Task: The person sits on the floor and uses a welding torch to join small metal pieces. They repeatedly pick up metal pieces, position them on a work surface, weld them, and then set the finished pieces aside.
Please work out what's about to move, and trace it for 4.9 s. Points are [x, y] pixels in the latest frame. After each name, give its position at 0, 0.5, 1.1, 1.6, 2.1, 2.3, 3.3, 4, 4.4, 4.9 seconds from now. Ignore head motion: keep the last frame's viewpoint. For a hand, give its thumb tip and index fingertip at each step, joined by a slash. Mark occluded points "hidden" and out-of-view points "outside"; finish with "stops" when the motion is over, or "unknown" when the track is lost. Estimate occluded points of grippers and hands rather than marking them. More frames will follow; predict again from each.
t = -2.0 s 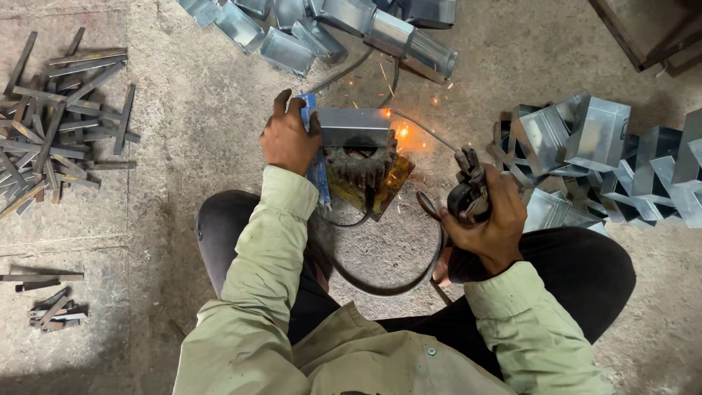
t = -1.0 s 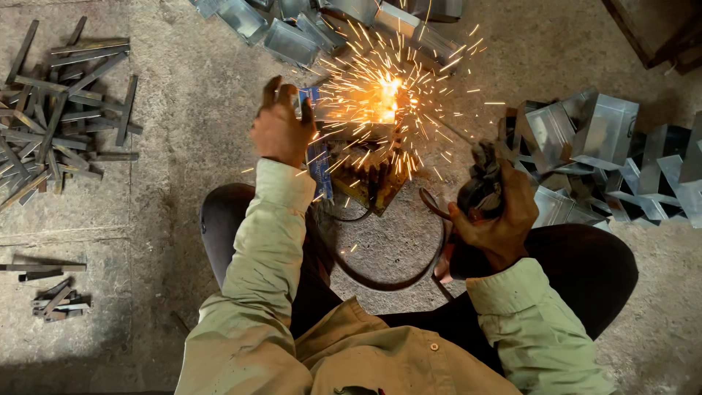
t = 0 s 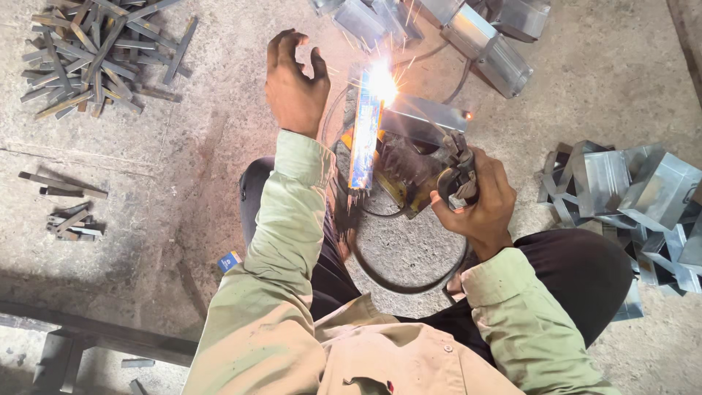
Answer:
welding electrode holder with rod: [458, 176] [460, 174] [555, 179] [571, 192] [564, 191] [546, 195] [542, 187] [549, 180] [542, 181] [565, 181]
folded sheet metal box: [426, 121] [426, 121] [431, 120] [420, 116] [427, 97] [428, 96] [428, 96] [422, 90] [422, 96] [427, 92]
left hand: [313, 50]/[303, 38] [314, 51]/[301, 34] [414, 119]/[428, 104] [410, 106]/[408, 85] [416, 107]/[421, 100] [416, 114]/[422, 100] [417, 132]/[423, 122] [420, 126]/[418, 122] [413, 129]/[418, 123] [423, 125]/[424, 123]
right hand: [437, 190]/[467, 147] [440, 183]/[469, 147] [512, 191]/[578, 162] [525, 200]/[600, 171] [521, 200]/[590, 173] [511, 208]/[575, 174] [508, 203]/[568, 165] [510, 196]/[577, 157] [506, 199]/[571, 161] [519, 192]/[589, 159]

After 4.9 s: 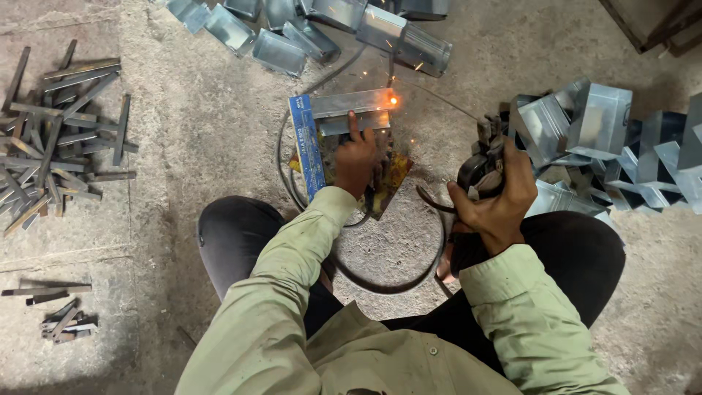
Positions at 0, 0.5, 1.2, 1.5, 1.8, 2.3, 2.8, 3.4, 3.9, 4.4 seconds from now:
welding electrode holder with rod: [484, 162] [388, 182] [373, 192] [375, 195] [352, 222] [344, 223] [344, 224] [348, 223] stops
folded sheet metal box: [352, 111] [365, 124] [363, 120] [365, 119] [364, 117] [362, 119] [366, 117] [367, 118] [361, 117] [369, 118]
left hand: [362, 140]/[362, 138] [375, 152]/[374, 148] [378, 149]/[377, 131] [385, 143]/[381, 133] [382, 146]/[378, 146] [381, 150]/[376, 146] [384, 144]/[379, 145] [388, 144]/[380, 145] [384, 158]/[383, 152] [391, 142]/[381, 145]
right hand: [450, 182]/[496, 138] [376, 205]/[389, 157] [367, 210]/[373, 164] [364, 214]/[371, 169] [356, 233]/[347, 197] [349, 235]/[338, 201] [349, 235]/[339, 201] [353, 237]/[341, 199] [350, 238]/[344, 202] [356, 235]/[346, 198]

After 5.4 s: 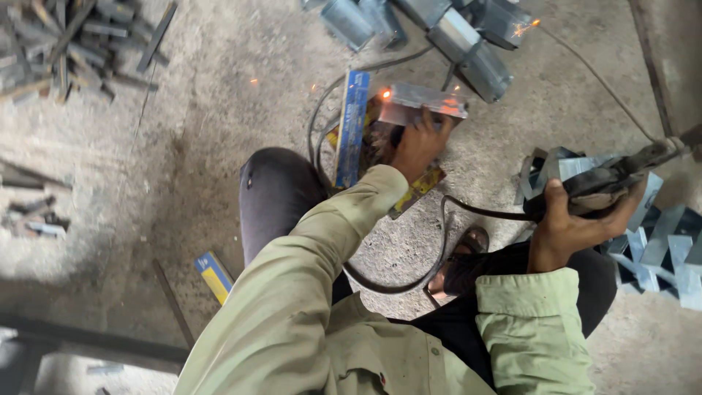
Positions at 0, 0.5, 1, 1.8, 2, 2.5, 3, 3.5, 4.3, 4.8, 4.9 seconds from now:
welding electrode holder with rod: [598, 182] [632, 226] [655, 263] [676, 198] [677, 201] [630, 215] [520, 154] [516, 153] [513, 150] [519, 147] [520, 145]
folded sheet metal box: hidden hidden hidden [561, 224] [552, 228] [523, 118] [397, 81] [406, 100] [412, 82] [429, 78] [429, 76]
left hand: [435, 129]/[439, 116] [398, 80]/[399, 78] outside [538, 268]/[558, 272] [529, 262]/[526, 260] [524, 127]/[516, 111] [416, 102]/[419, 66] [397, 107]/[411, 74] [399, 105]/[403, 81] [399, 66]/[400, 46] [393, 64]/[391, 46]
right hand: [550, 183]/[633, 170] [587, 219]/[653, 213] [637, 255]/[669, 247] [647, 203]/[696, 189] [645, 206]/outside [596, 208]/[646, 205] [491, 161]/[540, 144] [485, 161]/[538, 141] [484, 160]/[520, 138] [488, 161]/[535, 133] [489, 160]/[535, 133]

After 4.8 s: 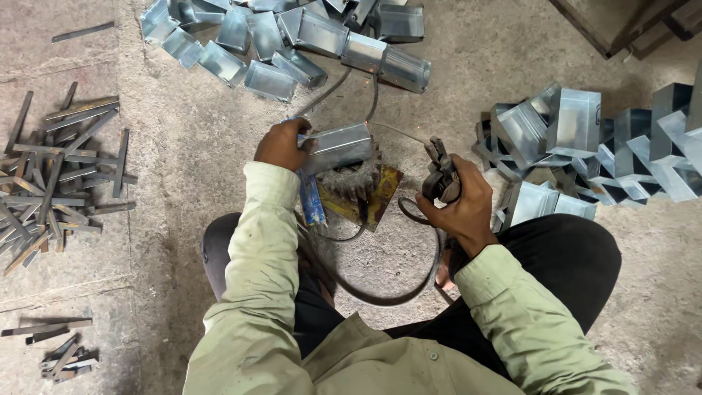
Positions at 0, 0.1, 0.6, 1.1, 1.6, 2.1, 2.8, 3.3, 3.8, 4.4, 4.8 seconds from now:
welding electrode holder with rod: [441, 174] [441, 173] [442, 172] [404, 183] [381, 188] [380, 188] [432, 155] [459, 168] [479, 177] [459, 192] [455, 192]
folded sheet metal box: [338, 148] [336, 147] [336, 147] [336, 147] [336, 147] [336, 147] [336, 147] [335, 143] [347, 159] [339, 138] [339, 136]
left hand: [314, 143]/[308, 127] [309, 143]/[301, 129] [306, 137]/[298, 126] [216, 107]/[201, 93] [189, 111]/[170, 98] [192, 109]/[174, 101] [296, 120]/[277, 98] [344, 162]/[348, 160] [324, 146]/[327, 142] [338, 162]/[340, 146] [341, 172]/[341, 159]
right hand: [421, 197]/[447, 158] [422, 197]/[447, 158] [423, 193]/[443, 160] [387, 204]/[404, 163] [370, 206]/[379, 165] [368, 201]/[373, 169] [406, 175]/[433, 140] [433, 186]/[465, 148] [449, 193]/[489, 156] [432, 210]/[466, 170] [433, 210]/[463, 172]

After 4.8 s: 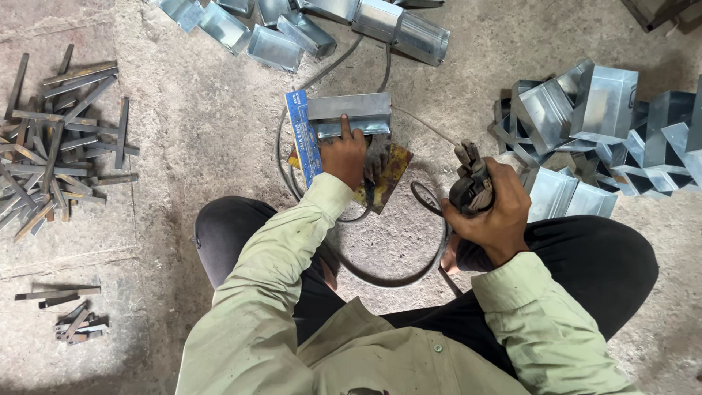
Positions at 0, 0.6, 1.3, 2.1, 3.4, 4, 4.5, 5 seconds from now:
welding electrode holder with rod: [471, 181] [469, 177] [477, 170] [394, 171] [417, 167] [481, 160] [554, 188] [603, 169]
folded sheet metal box: [350, 114] [350, 111] [345, 113] [363, 122] [359, 121] [351, 114] hidden hidden
left hand: [350, 152]/[351, 137] [355, 151]/[354, 136] [356, 146]/[353, 140] [390, 169]/[368, 131] [380, 145]/[368, 124] [351, 109]/[348, 100] outside [532, 169]/[557, 155]
right hand: [446, 198]/[481, 160] [447, 195]/[480, 155] [449, 188]/[488, 150] [382, 192]/[396, 153] [391, 185]/[420, 145] [444, 177]/[493, 143] [531, 186]/[567, 168] [583, 182]/[611, 142]

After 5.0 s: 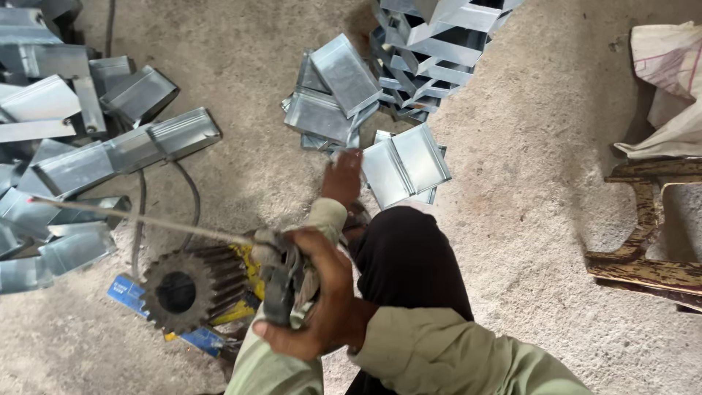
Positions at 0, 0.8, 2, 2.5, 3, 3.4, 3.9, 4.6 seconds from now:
welding electrode holder with rod: [285, 280] [313, 225] [221, 341] [225, 343] [232, 335] [235, 330] [220, 336] [148, 378]
folded sheet metal box: [344, 74] [329, 104] [141, 364] outside stops
left hand: [353, 175]/[357, 151] [329, 108]/[325, 95] [186, 341]/[134, 323] outside/[44, 393] outside outside outside outside
right hand: [268, 322]/[276, 243] [283, 262]/[300, 197] [222, 363]/[208, 324] [229, 366]/[209, 328] [237, 359]/[217, 318] [237, 354]/[223, 321] [223, 359]/[196, 318] outside/[119, 366]

